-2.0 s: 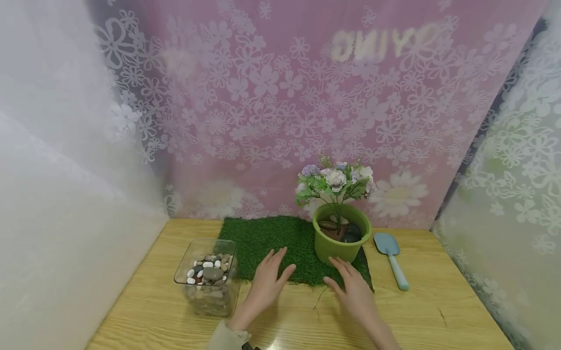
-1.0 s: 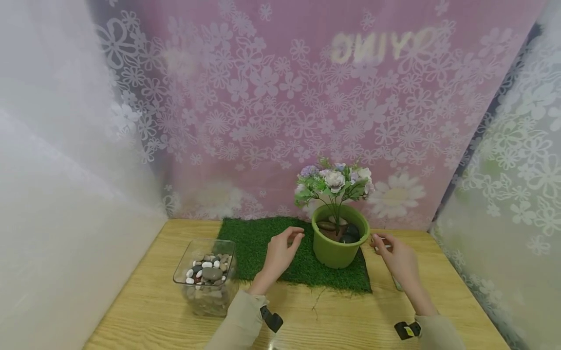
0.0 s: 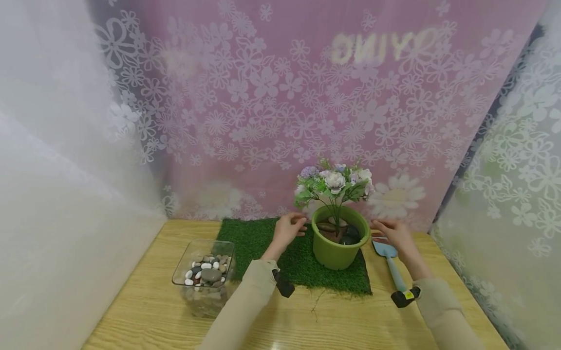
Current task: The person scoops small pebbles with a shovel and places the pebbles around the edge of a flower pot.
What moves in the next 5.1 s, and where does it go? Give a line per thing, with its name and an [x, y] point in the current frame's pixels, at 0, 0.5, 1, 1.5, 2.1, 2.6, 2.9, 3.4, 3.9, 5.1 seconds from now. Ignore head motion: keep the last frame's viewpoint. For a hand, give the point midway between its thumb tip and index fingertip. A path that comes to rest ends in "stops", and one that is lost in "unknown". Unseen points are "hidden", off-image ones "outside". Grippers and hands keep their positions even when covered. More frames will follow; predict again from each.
green flower pot with artificial flowers: [338, 236] [339, 236] [339, 236] [338, 236] [334, 230] [326, 229] [320, 228] [309, 229] [301, 227] [296, 231]
left hand: [312, 217] [318, 220] [319, 221] [318, 220] [313, 213] [304, 212] [298, 212] [288, 211] [281, 211] [276, 215]
right hand: [378, 219] [374, 223] [373, 224] [373, 225] [369, 218] [360, 217] [354, 216] [343, 217] [335, 215] [328, 218]

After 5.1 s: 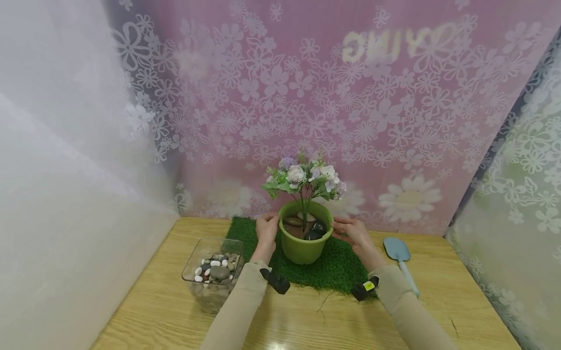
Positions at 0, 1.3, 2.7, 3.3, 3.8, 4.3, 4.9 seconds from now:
left hand: [285, 215] [284, 216] [286, 206] [295, 207] [279, 213] [246, 218] [211, 231]
right hand: [338, 219] [337, 220] [344, 217] [333, 220] [315, 227] [291, 243] [270, 258]

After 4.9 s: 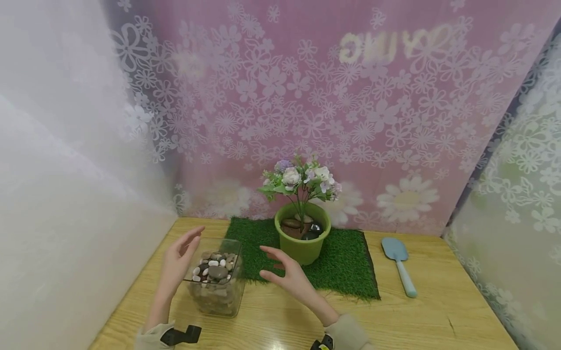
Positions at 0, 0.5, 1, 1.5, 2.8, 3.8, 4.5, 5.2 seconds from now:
clear container of pebbles: [215, 278] [215, 278] [215, 278] [214, 278] [214, 278] [219, 280] [226, 281] [234, 283]
left hand: [209, 231] [194, 241] [198, 246] [200, 248] [198, 252] [205, 254] [209, 259] [220, 260]
right hand: [268, 258] [253, 262] [243, 263] [240, 262] [240, 262] [246, 264] [253, 266] [263, 268]

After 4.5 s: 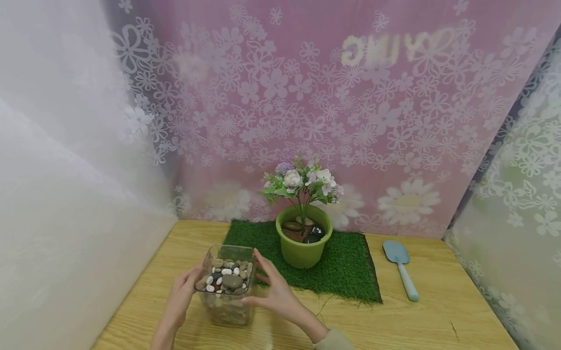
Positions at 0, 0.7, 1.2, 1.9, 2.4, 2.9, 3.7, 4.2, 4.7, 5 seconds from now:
clear container of pebbles: [228, 286] [236, 287] [242, 289] [254, 289] [267, 289] [279, 289] [300, 289] stops
left hand: [210, 262] [221, 263] [226, 263] [238, 261] [250, 260] [264, 261] [282, 261] [285, 261] [285, 261] [284, 253]
right hand: [255, 270] [265, 272] [270, 273] [283, 274] [295, 275] [309, 275] [330, 275] [334, 274] stops

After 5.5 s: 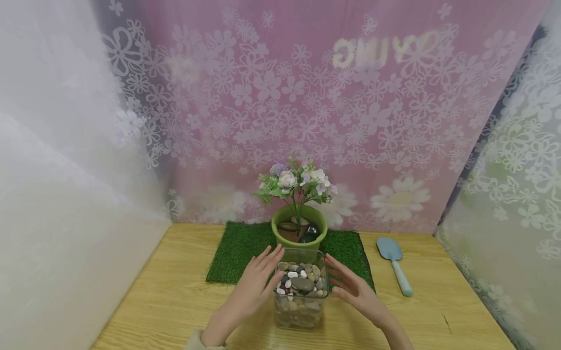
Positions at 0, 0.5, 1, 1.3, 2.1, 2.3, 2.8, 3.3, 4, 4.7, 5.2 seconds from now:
light blue shovel: [394, 262] [394, 262] [394, 262] [394, 262] [394, 260] [397, 260] [407, 258] [397, 245] [380, 230] [357, 237] [338, 250]
right hand: [336, 267] [377, 250] [400, 250] [400, 258] [406, 274] [411, 274] [429, 268] [419, 256] [401, 237] [372, 233] [349, 236]

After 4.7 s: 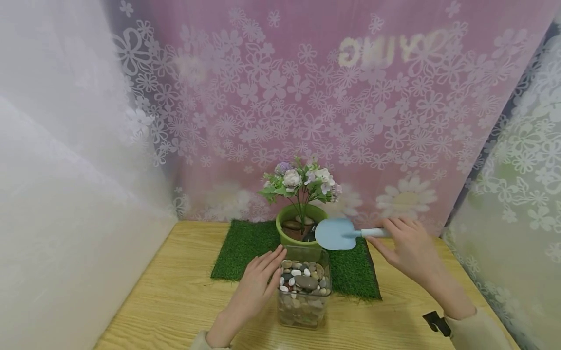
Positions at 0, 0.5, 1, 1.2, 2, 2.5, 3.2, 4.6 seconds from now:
light blue shovel: [354, 233] [338, 245] [327, 245] [324, 246] [322, 256] [315, 264] stops
large gray pebble with small white pebble: [306, 283] [306, 283] [306, 283] [306, 283] [306, 283] hidden hidden [289, 283]
right hand: [376, 233] [353, 235] [341, 236] [337, 237] [336, 245] [329, 254] [326, 258] [328, 261]

